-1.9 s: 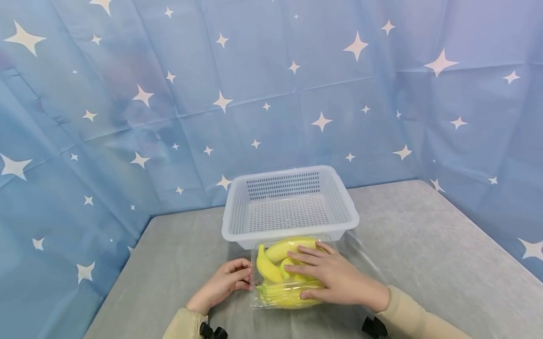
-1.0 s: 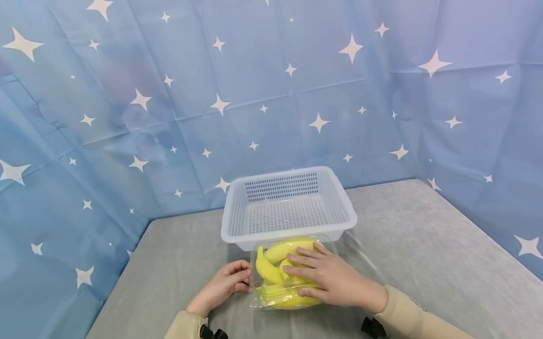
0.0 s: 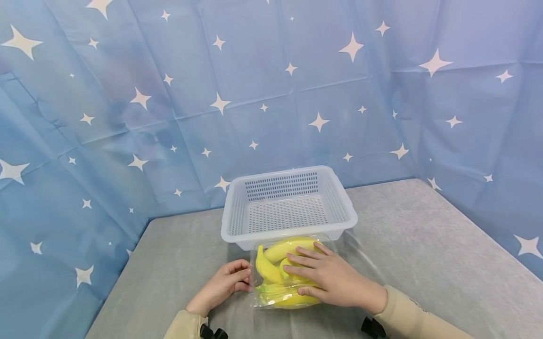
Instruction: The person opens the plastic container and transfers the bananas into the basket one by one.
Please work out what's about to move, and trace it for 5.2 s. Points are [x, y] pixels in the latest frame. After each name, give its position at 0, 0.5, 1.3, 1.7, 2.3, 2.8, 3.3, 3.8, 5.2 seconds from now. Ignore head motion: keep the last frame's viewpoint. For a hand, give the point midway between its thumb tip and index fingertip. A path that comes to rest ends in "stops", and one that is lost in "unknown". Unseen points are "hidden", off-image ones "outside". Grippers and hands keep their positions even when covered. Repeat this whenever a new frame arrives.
right hand: [297, 281] [298, 281] [300, 283] [300, 282] [298, 283] [300, 287] [304, 285] [309, 279] [306, 279]

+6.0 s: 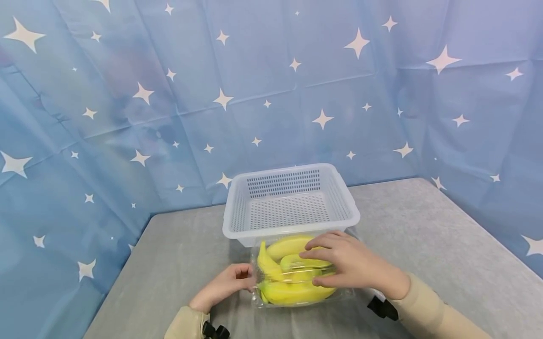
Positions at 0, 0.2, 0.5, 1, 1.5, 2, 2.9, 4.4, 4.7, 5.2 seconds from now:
clear plastic clamshell container: [300, 271] [300, 270] [299, 269] [300, 270] [301, 273] [304, 276] [304, 279] [308, 282] [308, 282] [313, 284]
left hand: [263, 283] [264, 283] [264, 282] [261, 286] [264, 290] [266, 294] [263, 296] [256, 275] [255, 273] [257, 270]
right hand: [313, 270] [316, 267] [319, 263] [324, 255] [330, 247] [338, 240] [350, 226] [366, 236] [369, 240] [376, 243]

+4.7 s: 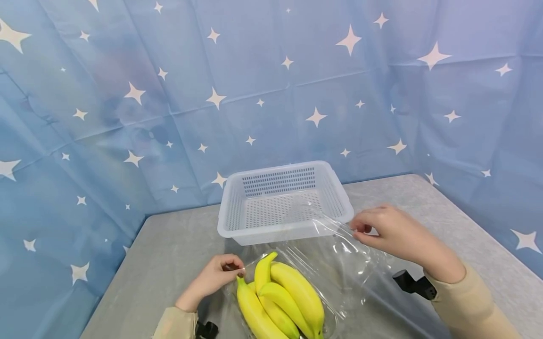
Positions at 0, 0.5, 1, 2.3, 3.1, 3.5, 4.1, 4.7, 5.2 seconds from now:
left hand: [251, 272] [253, 269] [251, 269] [235, 287] [236, 266] [237, 269] [237, 266] [238, 262] [238, 258]
right hand: [362, 237] [369, 240] [369, 242] [370, 247] [377, 263] [380, 265] [380, 269] stops

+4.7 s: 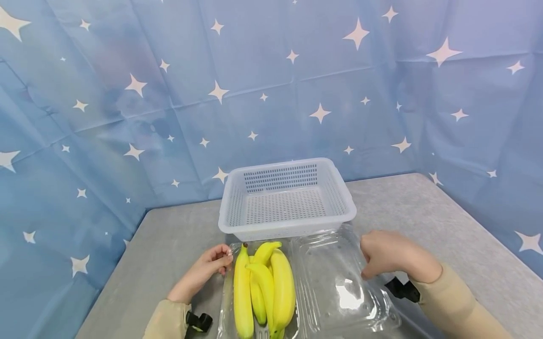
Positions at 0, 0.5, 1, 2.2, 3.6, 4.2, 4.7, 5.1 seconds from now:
right hand: [382, 266] [379, 267] [375, 273] [369, 279] [318, 264] [296, 282] [290, 289] [287, 293]

